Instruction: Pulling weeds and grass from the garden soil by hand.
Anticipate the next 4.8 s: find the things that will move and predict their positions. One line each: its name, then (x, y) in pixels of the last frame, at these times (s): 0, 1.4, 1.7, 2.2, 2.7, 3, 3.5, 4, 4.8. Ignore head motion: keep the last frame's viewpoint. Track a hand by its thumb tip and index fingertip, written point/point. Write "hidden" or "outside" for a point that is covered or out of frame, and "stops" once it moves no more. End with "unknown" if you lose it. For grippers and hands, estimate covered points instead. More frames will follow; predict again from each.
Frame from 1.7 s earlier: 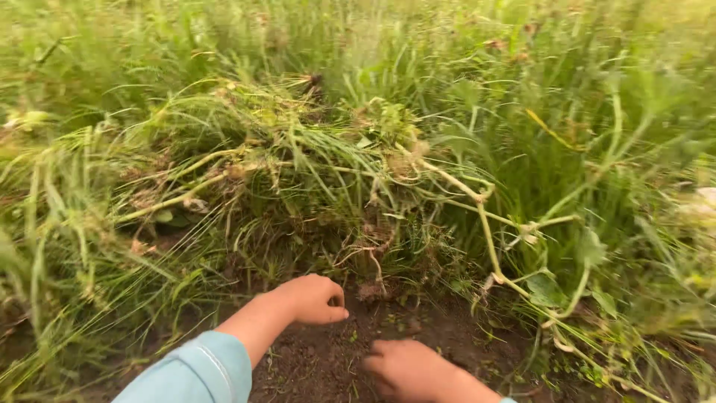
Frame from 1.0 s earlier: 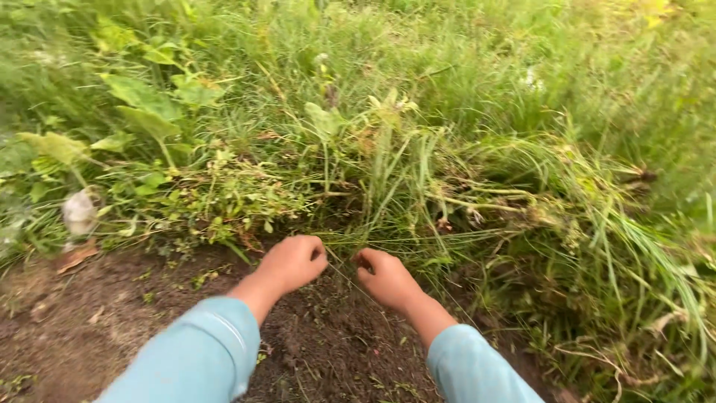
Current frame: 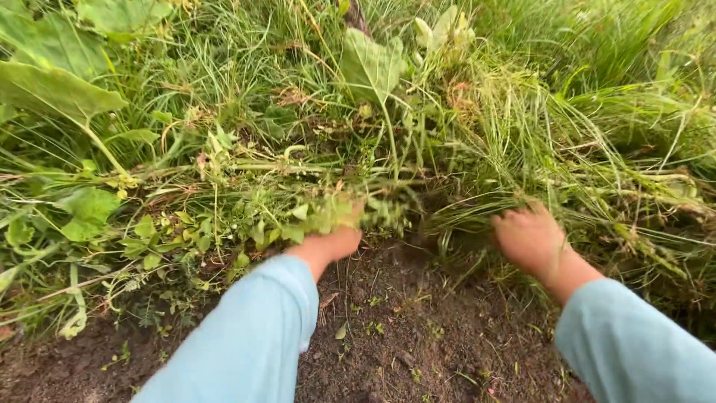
pile of uprooted leafy weeds: (252, 207) (257, 221) (257, 221) (257, 221) (257, 221) (196, 203) (197, 128) (229, 134) (269, 148)
left hand: (348, 237)/(366, 214) (363, 284)/(357, 249) (387, 263)/(378, 233) (232, 160)/(242, 156) (187, 331)/(194, 324) (175, 282)/(177, 258) (119, 132)/(152, 109) (191, 186)/(192, 135) (86, 284)/(101, 266)
right hand: (507, 236)/(494, 216) (462, 189)/(463, 206) (497, 111)/(483, 117) (374, 139)/(403, 119) (249, 288)/(214, 276) (257, 207)/(202, 213) (245, 95)/(205, 93) (282, 141)/(271, 130) (156, 361)/(140, 337)

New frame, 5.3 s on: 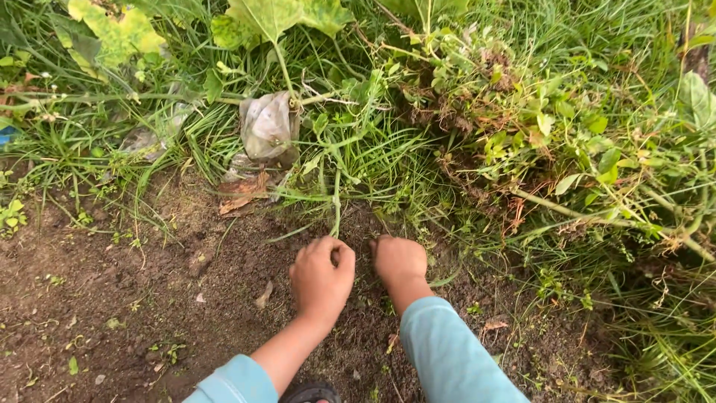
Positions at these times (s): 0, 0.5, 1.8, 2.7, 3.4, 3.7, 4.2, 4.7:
grass clump with muddy roots: hidden hidden (346, 294) (353, 277) (356, 277) (359, 280) (390, 279) (337, 282)
left hand: (343, 247)/(341, 252) (378, 268)/(389, 282) (357, 297)/(346, 296) (370, 265)/(358, 251) (363, 265)/(361, 264) (367, 244)/(372, 252) (390, 270)/(387, 277) (337, 247)/(333, 256)
right hand: (369, 243)/(387, 251) (382, 283)/(381, 303) (436, 286)/(427, 300) (473, 337)/(461, 356) (408, 221)/(397, 208) (419, 216)/(423, 222) (404, 263)/(396, 286) (364, 215)/(362, 205)

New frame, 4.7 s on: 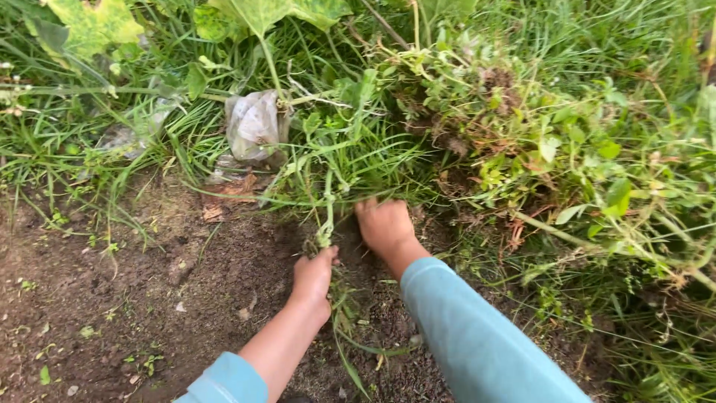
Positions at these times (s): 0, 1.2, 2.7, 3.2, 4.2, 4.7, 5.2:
grass clump with muddy roots: (333, 285) (248, 299) outside hidden hidden hidden hidden
left hand: (335, 250)/(330, 259) (245, 273)/(231, 286) outside (524, 163)/(525, 161) (289, 268)/(292, 270) (319, 265)/(321, 265) (347, 259)/(343, 258)
right hand: (363, 218)/(362, 207) (315, 210)/(317, 193) outside (597, 198)/(612, 163) (377, 213)/(387, 217) (356, 236)/(357, 226) (395, 198)/(405, 191)

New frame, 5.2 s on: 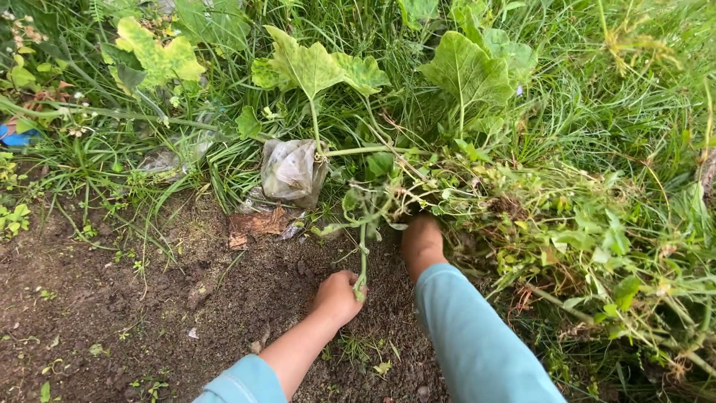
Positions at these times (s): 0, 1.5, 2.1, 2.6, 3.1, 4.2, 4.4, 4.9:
pile of uprooted leafy weeds: (543, 229) (485, 235) (632, 149) (591, 149) stops
handful of long grass: hidden (476, 309) outside outside outside outside outside hidden
squash vine with broad leaves: (352, 151) (352, 151) (352, 151) (352, 151) (370, 150) (344, 153) (350, 150) (356, 103)
crumpled translucent plastic bag: (292, 170) (292, 170) (292, 170) (292, 170) (292, 170) (292, 170) (292, 170) (295, 120)
dark bent stick: hidden hidden (457, 289) (457, 289) (457, 289) outside outside (697, 57)
left hand: (363, 292)/(358, 290) (464, 300)/(464, 308) (605, 66)/(575, 59) (530, 131)/(527, 118) (401, 169)/(399, 101) (442, 177)/(440, 181) (358, 294)/(350, 292) (292, 214)/(308, 191)
right hand: (410, 239)/(419, 233) (440, 328)/(441, 316) outside outside (617, 292)/(600, 275) (607, 167)/(615, 144) (430, 288)/(428, 289) (428, 60)/(422, 70)

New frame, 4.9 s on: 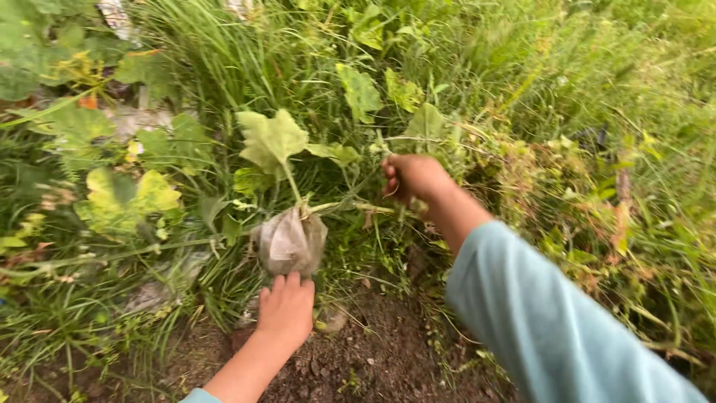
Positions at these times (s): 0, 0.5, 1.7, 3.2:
squash vine with broad leaves: (336, 204) (336, 210) (360, 161) (353, 155)
crumpled translucent plastic bag: (291, 241) (309, 183) stops
dirty clear plastic scrap: hidden (273, 294) (294, 269) (382, 104)
left hand: (295, 316)/(305, 289) (237, 263)/(267, 234) (255, 263)/(269, 253) (150, 285)/(157, 282)
right hand: (390, 158)/(387, 167) (349, 247)/(343, 224) (361, 214)/(354, 181) (310, 263)/(300, 235)

